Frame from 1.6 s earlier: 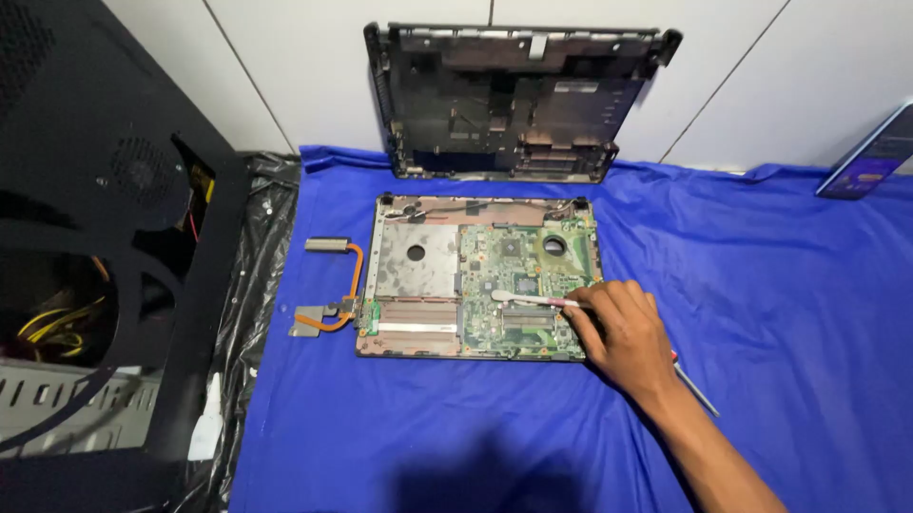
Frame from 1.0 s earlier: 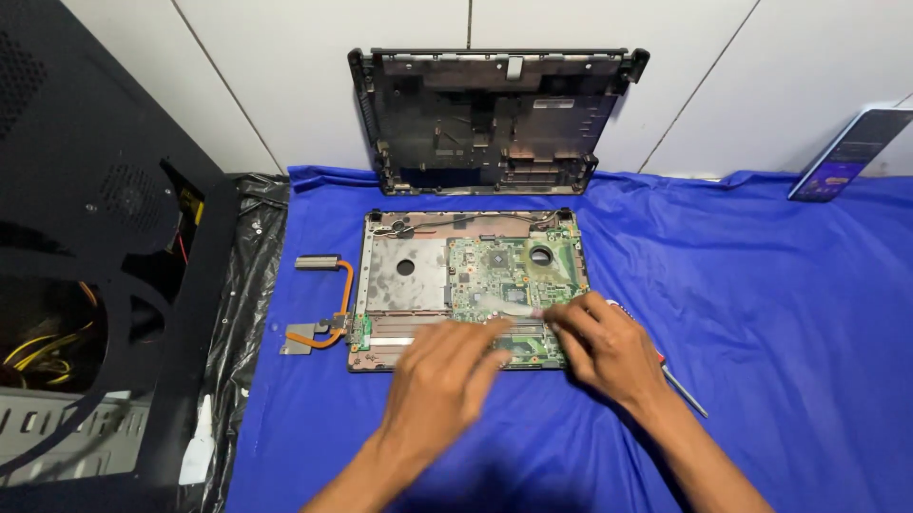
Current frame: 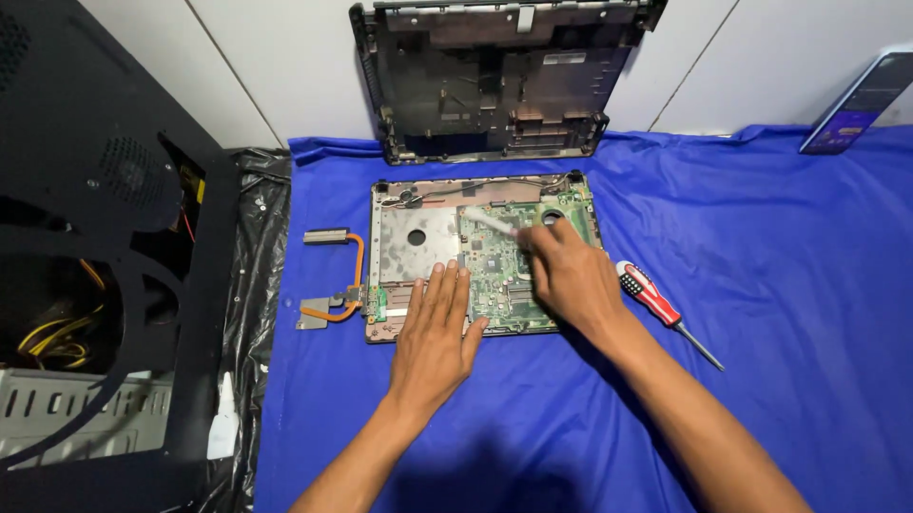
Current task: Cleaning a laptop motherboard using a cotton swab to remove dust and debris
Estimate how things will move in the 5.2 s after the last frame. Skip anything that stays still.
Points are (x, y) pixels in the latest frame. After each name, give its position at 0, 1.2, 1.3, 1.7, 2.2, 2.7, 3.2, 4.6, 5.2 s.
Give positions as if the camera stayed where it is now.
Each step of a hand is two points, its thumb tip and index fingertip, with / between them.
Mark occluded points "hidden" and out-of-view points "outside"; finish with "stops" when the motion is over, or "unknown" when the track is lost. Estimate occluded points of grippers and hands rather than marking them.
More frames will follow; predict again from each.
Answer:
white and pink toothbrush: (522, 235) (545, 260) (562, 240) (550, 274) (551, 272) (534, 272) (580, 267) (557, 285) (529, 302)
left hand: (489, 318)/(468, 270) (502, 331)/(466, 270) (502, 331)/(466, 270) (502, 330)/(467, 269) (501, 330)/(466, 269) (502, 330)/(468, 269) (503, 329)/(468, 268) (508, 338)/(468, 266) (499, 339)/(458, 269)
right hand: (537, 254)/(524, 238) (568, 258)/(554, 255) (573, 258)/(561, 252) (571, 270)/(565, 267) (558, 260)/(578, 266) (537, 266)/(557, 273) (587, 250)/(608, 266) (560, 271)/(580, 281) (542, 272)/(558, 285)

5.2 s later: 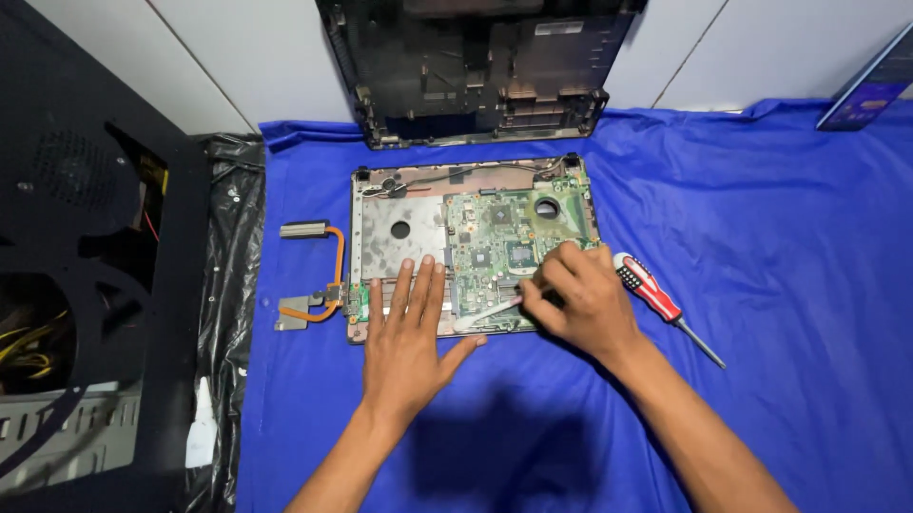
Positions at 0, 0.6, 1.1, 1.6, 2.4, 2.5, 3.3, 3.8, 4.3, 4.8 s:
white and pink toothbrush: (518, 301) (527, 269) (529, 270) (529, 245) (539, 225) (522, 242) (518, 218) (515, 214) (493, 225) (556, 224)
right hand: (532, 268)/(550, 283) (524, 262)/(548, 269) (528, 261)/(545, 262) (549, 250)/(539, 245) (563, 252)/(537, 239) (561, 259)/(530, 246) (523, 248)/(517, 221) (520, 246)/(518, 227) (500, 248)/(502, 237) (573, 241)/(557, 226)

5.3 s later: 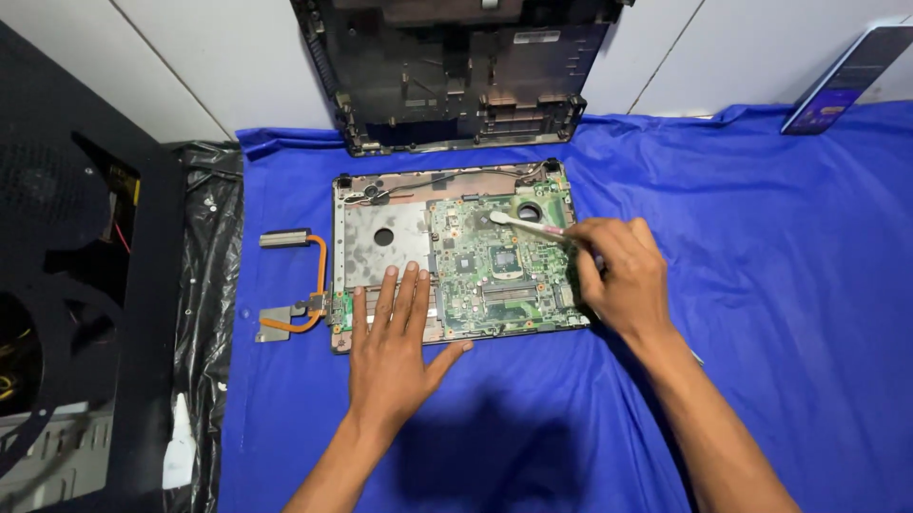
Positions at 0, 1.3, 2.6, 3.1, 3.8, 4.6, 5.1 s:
white and pink toothbrush: (555, 231) (569, 261) (601, 243) (607, 249) (608, 278) (615, 286) (605, 263)
right hand: (583, 251)/(564, 240) (605, 239)/(593, 223) (633, 227)/(620, 223) (637, 231)/(619, 227) (631, 236)/(623, 246) (656, 244)/(638, 242) (646, 237)/(627, 226)

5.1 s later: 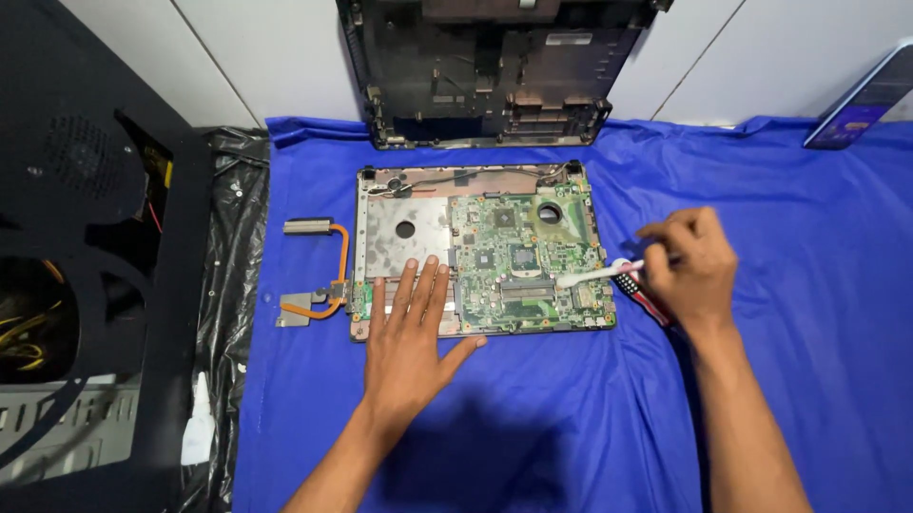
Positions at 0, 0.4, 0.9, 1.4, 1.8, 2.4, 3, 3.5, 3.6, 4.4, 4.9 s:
white and pink toothbrush: (622, 268) (606, 260) (544, 277) (531, 274) (536, 260) (547, 273) (539, 272) (523, 238) (523, 238) (484, 252) (488, 263)
right hand: (664, 244)/(645, 232) (608, 246)/(635, 245) (546, 271)/(562, 268) (543, 273)/(544, 269) (544, 271)/(543, 273) (560, 275)/(560, 277) (556, 270)/(547, 270) (543, 253)/(526, 247) (549, 247)/(526, 232) (494, 290)/(486, 251) (492, 304)/(489, 266)

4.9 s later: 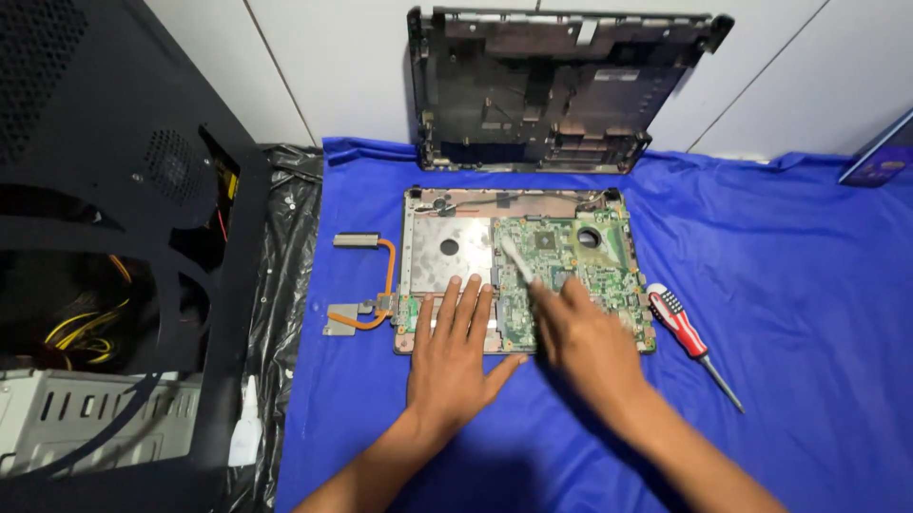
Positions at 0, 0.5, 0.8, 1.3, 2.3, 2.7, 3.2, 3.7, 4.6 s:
white and pink toothbrush: (531, 281) (532, 307) (586, 269) (608, 257) (577, 223) (552, 239) (530, 272) (609, 233) (596, 287)
right hand: (534, 320)/(532, 284) (551, 349)/(537, 307) (606, 287)/(585, 266) (626, 272)/(608, 267) (596, 242)/(587, 226) (564, 270)/(556, 244) (549, 306)/(533, 267) (629, 269)/(616, 259) (598, 287)/(617, 286)

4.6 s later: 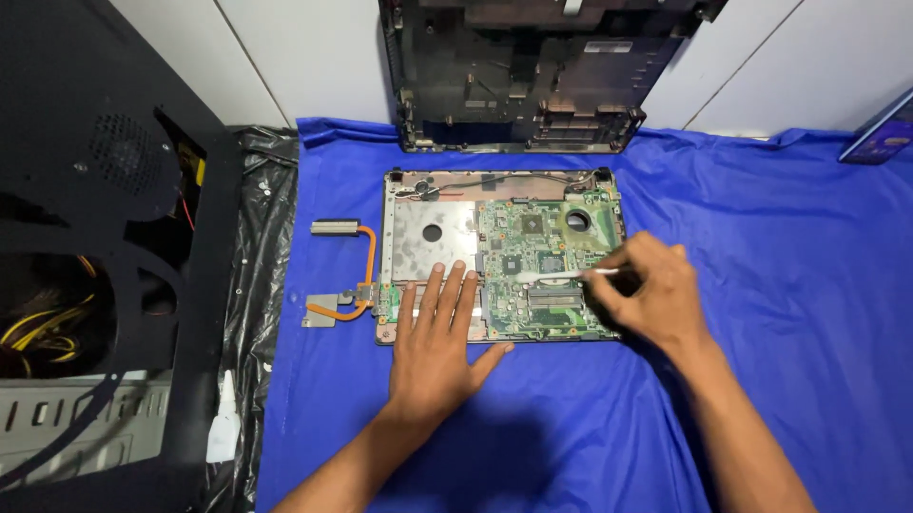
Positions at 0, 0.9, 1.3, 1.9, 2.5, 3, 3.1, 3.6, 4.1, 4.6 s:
white and pink toothbrush: (583, 274) (559, 280) (581, 264) (588, 258) (604, 272) (579, 289) (578, 276) (561, 278) (576, 295) (605, 287)
right hand: (585, 274)/(605, 273) (570, 272)/(587, 278) (590, 258)/(606, 269) (591, 257)/(620, 275) (629, 253)/(640, 271) (597, 258)/(611, 278) (598, 255)/(609, 275) (573, 254)/(587, 272) (589, 264)/(607, 286) (617, 257)/(631, 272)

